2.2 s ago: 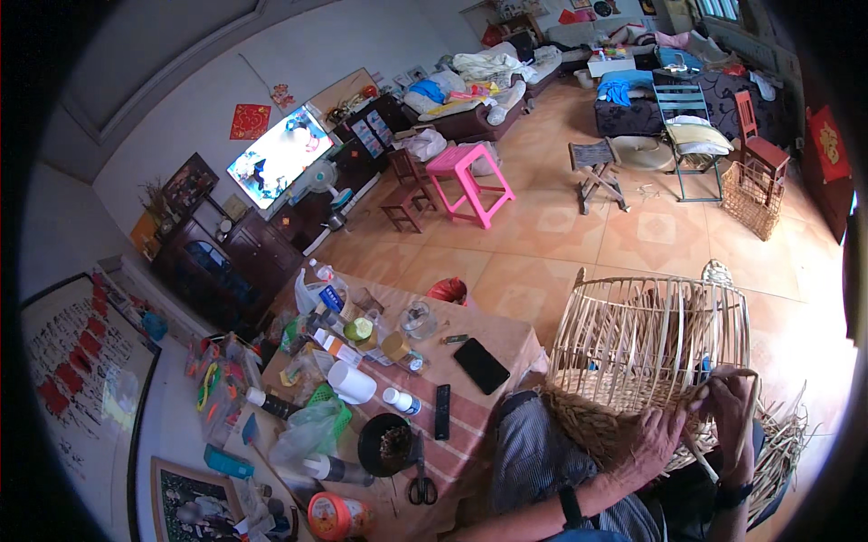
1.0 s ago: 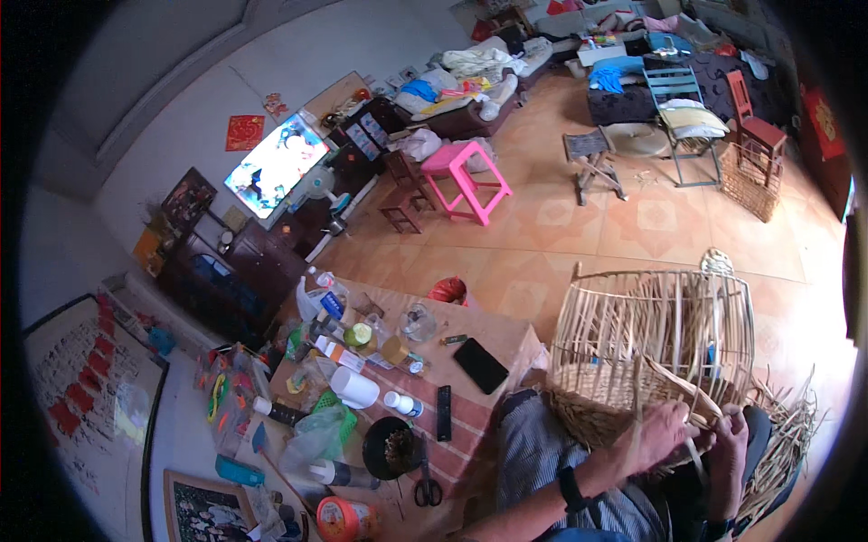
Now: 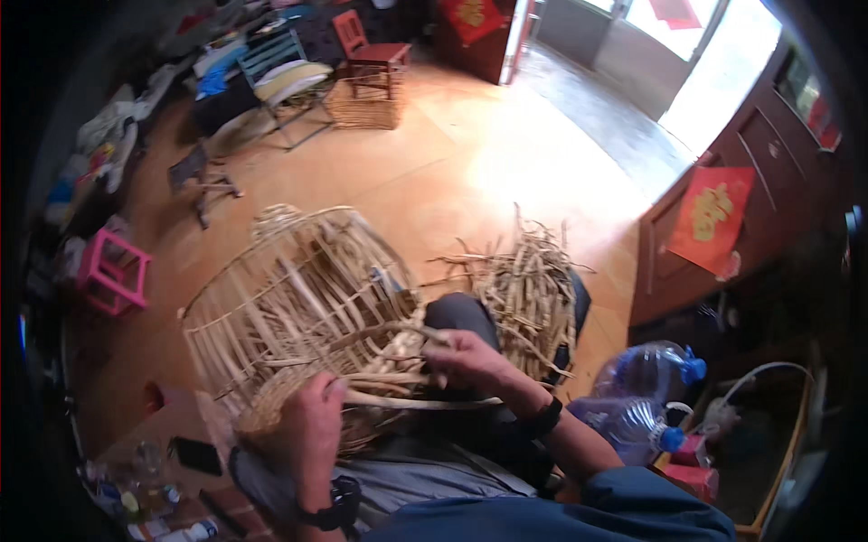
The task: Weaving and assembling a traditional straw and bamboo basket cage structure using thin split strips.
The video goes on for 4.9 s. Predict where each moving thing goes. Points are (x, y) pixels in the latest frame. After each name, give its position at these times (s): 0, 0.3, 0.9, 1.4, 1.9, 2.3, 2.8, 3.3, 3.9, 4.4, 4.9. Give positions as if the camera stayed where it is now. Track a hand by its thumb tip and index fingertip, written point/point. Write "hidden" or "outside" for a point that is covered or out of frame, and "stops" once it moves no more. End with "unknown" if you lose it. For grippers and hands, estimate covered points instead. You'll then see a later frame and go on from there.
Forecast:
partly woven straw basket: (301, 325) (309, 325) (320, 319) (320, 321) (318, 321) (303, 327) (282, 348) (280, 350) (285, 351) (290, 347) (290, 344)
tan straw weaving strand: (387, 332) (426, 367) (422, 343) (419, 344) (418, 345) (414, 345) (404, 348) hidden hidden (429, 356) (402, 360)
pale straw weaving strand: (414, 402) (443, 404) (444, 407) (443, 406) (442, 404) (433, 401) (421, 398) hidden hidden (438, 399) (407, 398)
dried straw strip: hidden hidden hidden (514, 344) (504, 347) (549, 358) (435, 340) hidden hidden (487, 338) (492, 338)
left hand: (343, 383)/(338, 386) (340, 384)/(330, 389) (332, 382)/(320, 391) (331, 384)/(320, 391) (313, 376)/(312, 385) (303, 396)/(302, 377) (352, 372)/(350, 375) (346, 364)/(336, 346) (360, 376)/(353, 368) (361, 369)/(351, 366) (357, 365)/(352, 378)
right hand: (431, 345)/(430, 353) (559, 281)/(558, 292) (549, 381)/(552, 379) (515, 355)/(516, 349) (500, 368)/(503, 360) (572, 301)/(567, 301) (384, 352)/(388, 344) (364, 354)/(367, 346) (395, 374)/(381, 348) (397, 375)/(405, 361) (396, 311)/(404, 301)

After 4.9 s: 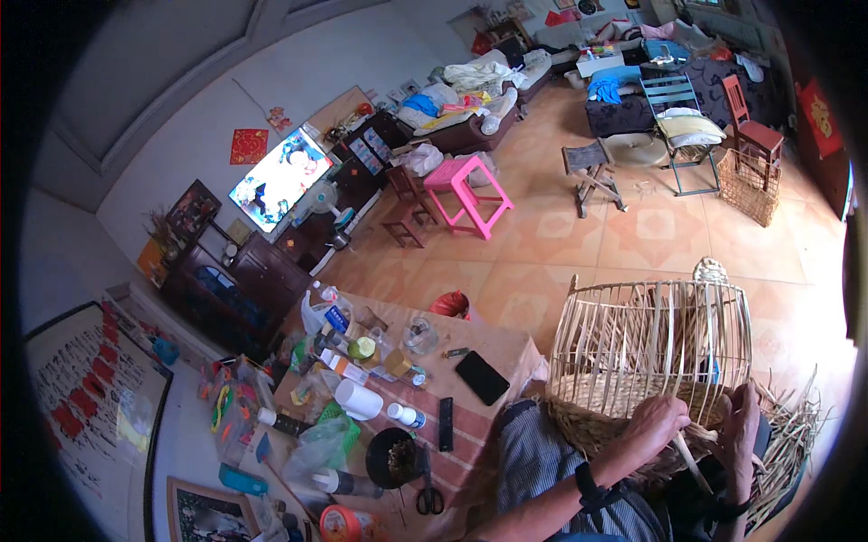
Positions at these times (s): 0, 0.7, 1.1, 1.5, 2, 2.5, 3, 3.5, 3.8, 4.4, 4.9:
tan straw weaving strand: (708, 436) (696, 445) (706, 446) (709, 446) (698, 462) (695, 451) (731, 457) (732, 465) (718, 465) (683, 462) (675, 452)
pale straw weaving strand: (692, 465) (658, 467) (708, 476) (639, 452) (724, 425) (723, 372) (672, 387) (647, 352) (678, 395) (677, 397) (685, 426)
dried straw strip: (762, 462) (746, 461) (736, 455) (738, 455) hidden hidden hidden hidden hidden hidden hidden
left hand: (687, 417)/(674, 424) (652, 425)/(644, 422) (649, 418)/(652, 407) (645, 429)/(654, 420) (643, 439)/(655, 423) (648, 443)/(656, 400) (650, 440)/(653, 423) (646, 443)/(658, 420) (646, 440)/(662, 425) (646, 435)/(669, 418) (652, 423)/(664, 414)
right hand: (729, 398)/(737, 394) (712, 394)/(719, 394) (650, 466)/(665, 446) (636, 475)/(643, 478) (733, 425)/(729, 422) (692, 385)/(689, 380) (662, 408)/(669, 403) (677, 412)/(682, 391) (698, 437)/(707, 424) (695, 414)/(696, 416) (703, 455)/(696, 468)

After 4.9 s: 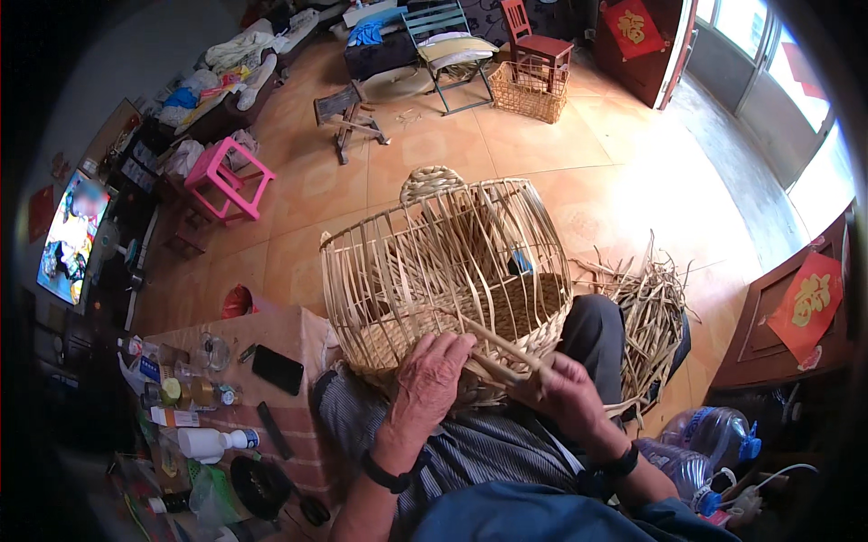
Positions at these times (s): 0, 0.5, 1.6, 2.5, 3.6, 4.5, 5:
partly woven straw basket: (445, 285) (446, 285) (445, 293) (430, 297) stops
tan straw weaving strand: (505, 374) (500, 375) (563, 323) (581, 247) (444, 296) (466, 322) (461, 318)
pale straw weaving strand: (502, 344) (513, 347) (559, 354) hidden hidden (531, 377) (541, 391)
dried straw strip: hidden hidden (639, 274) (689, 242) hidden hidden hidden
left hand: (460, 354)/(469, 341) (458, 358)/(468, 348) (480, 372)/(473, 352) (479, 369)/(474, 344) (486, 365)/(485, 335) (496, 361)/(491, 328) (494, 358)/(494, 328)
right hand: (542, 366)/(541, 381) (534, 370)/(526, 389) (652, 308)/(612, 297) (483, 315)/(483, 313) (508, 338)/(505, 306) (561, 352)/(569, 355) (537, 327)/(541, 334)

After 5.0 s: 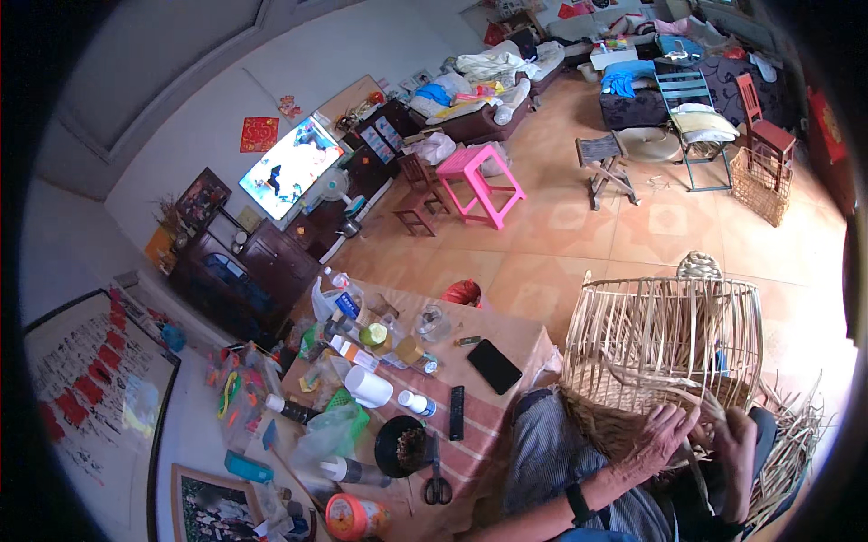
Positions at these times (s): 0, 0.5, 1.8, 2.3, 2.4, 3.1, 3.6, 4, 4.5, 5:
partly woven straw basket: (660, 363) (659, 364) (672, 359) (676, 356) (676, 358) (674, 357) (670, 360) (670, 360) (674, 358) (677, 355)
tan straw weaving strand: (671, 389) (684, 396) (728, 448) (730, 446) (728, 447) (717, 438) (755, 448) (753, 448) (705, 462) (710, 468)
pale straw weaving strand: (697, 474) (696, 497) (696, 481) (671, 452) (689, 446) (777, 344) (673, 409) (682, 356) (705, 413) (726, 432)
left hand: (681, 432)/(695, 406) (685, 431)/(693, 415) (682, 424)/(692, 413) (680, 422)/(690, 413) (676, 423)/(687, 416) (678, 436)/(700, 398) (676, 436)/(681, 422) (674, 439)/(685, 430) (672, 444)/(687, 426) (675, 433)/(698, 419)
right hand: (720, 419)/(719, 427) (701, 454)/(699, 473) (785, 474)/(788, 458) (664, 480)/(674, 480) (702, 463)/(695, 468) (738, 370)/(728, 366) (697, 410)/(703, 400) (698, 407)/(710, 384) (722, 450)/(724, 443) (759, 441)/(755, 437)

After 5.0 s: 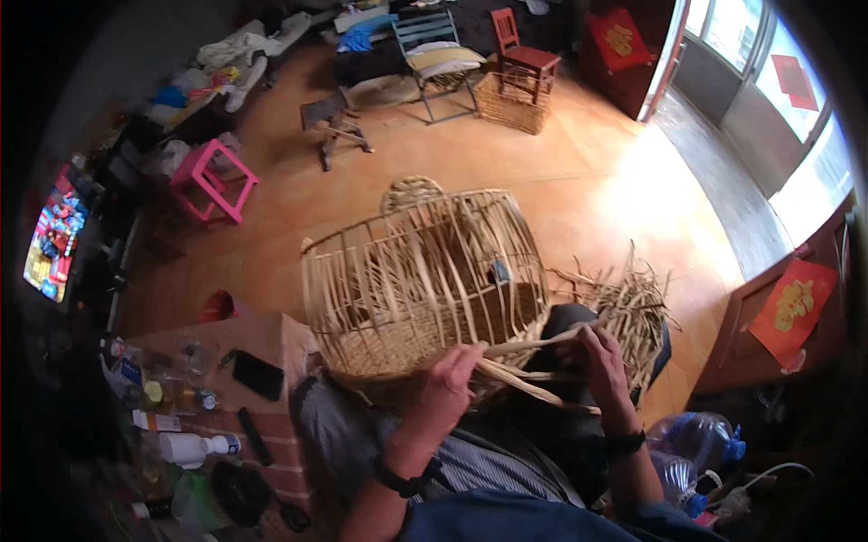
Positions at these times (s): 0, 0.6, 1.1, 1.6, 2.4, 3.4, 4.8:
partly woven straw basket: (425, 293) (413, 306) (418, 303) (417, 305) (422, 303) (422, 304) (407, 307)
tan straw weaving strand: (532, 388) (564, 342) (551, 265) (524, 251) (471, 295) (469, 326) (491, 345)
pale straw weaving strand: (532, 344) (532, 347) (531, 349) hidden hidden (542, 370) (492, 393)
dried straw strip: hidden hidden (585, 265) (540, 304) (458, 339) hidden hidden
left hand: (465, 369)/(485, 346) (497, 360)/(489, 347) (490, 353)/(483, 333) (496, 371)/(493, 348) (509, 348)/(495, 345) (513, 334)/(494, 343) (452, 341)/(437, 353)
right hand: (582, 336)/(575, 333) (620, 335)/(607, 338) (528, 280)/(526, 280) (500, 304)/(504, 294) (525, 321)/(530, 295) (529, 314)/(525, 315) (542, 323)/(534, 327)

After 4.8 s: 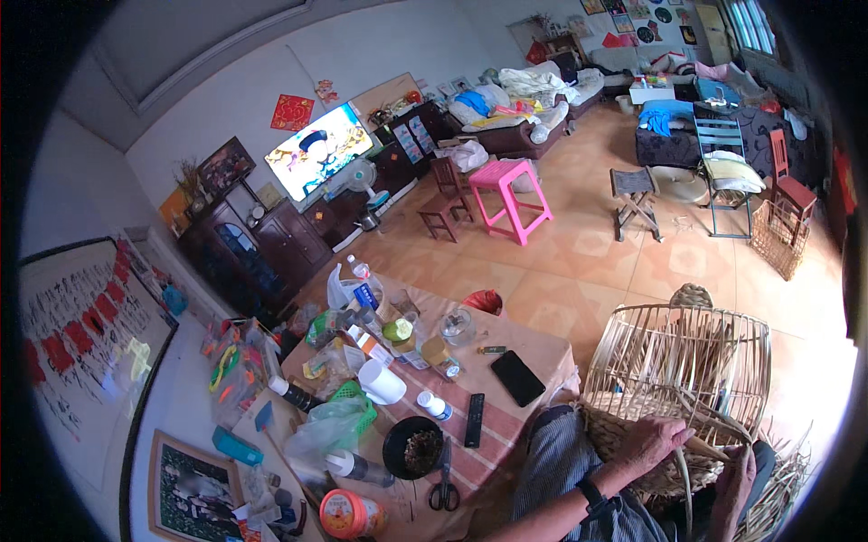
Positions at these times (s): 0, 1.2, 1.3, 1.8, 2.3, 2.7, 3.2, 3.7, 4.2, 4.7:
tan straw weaving strand: (705, 449) (719, 464) (719, 463) (704, 459) (708, 457) (704, 466) (700, 476) (692, 479) (695, 493) (695, 496)
pale straw weaving strand: (685, 485) (685, 491) (685, 487) (734, 453) (769, 385) (691, 402) (692, 385) (711, 421) (713, 433) (723, 462)
left hand: (689, 431)/(671, 436) (677, 443)/(673, 438) (672, 440)/(681, 421) (672, 455)/(685, 434) (676, 454)/(692, 423) (678, 453)/(681, 437) (674, 454)/(686, 436) (673, 465)/(685, 444) (688, 449)/(682, 446) (691, 449)/(681, 446)
right hand: (742, 449)/(734, 450) (720, 497)/(712, 489) (698, 501)/(694, 492) (740, 475)/(723, 474) (738, 403)/(733, 403) (698, 427)/(703, 425) (706, 440)/(716, 417) (718, 471)/(719, 472) (706, 464)/(708, 462) (764, 465)/(759, 471)

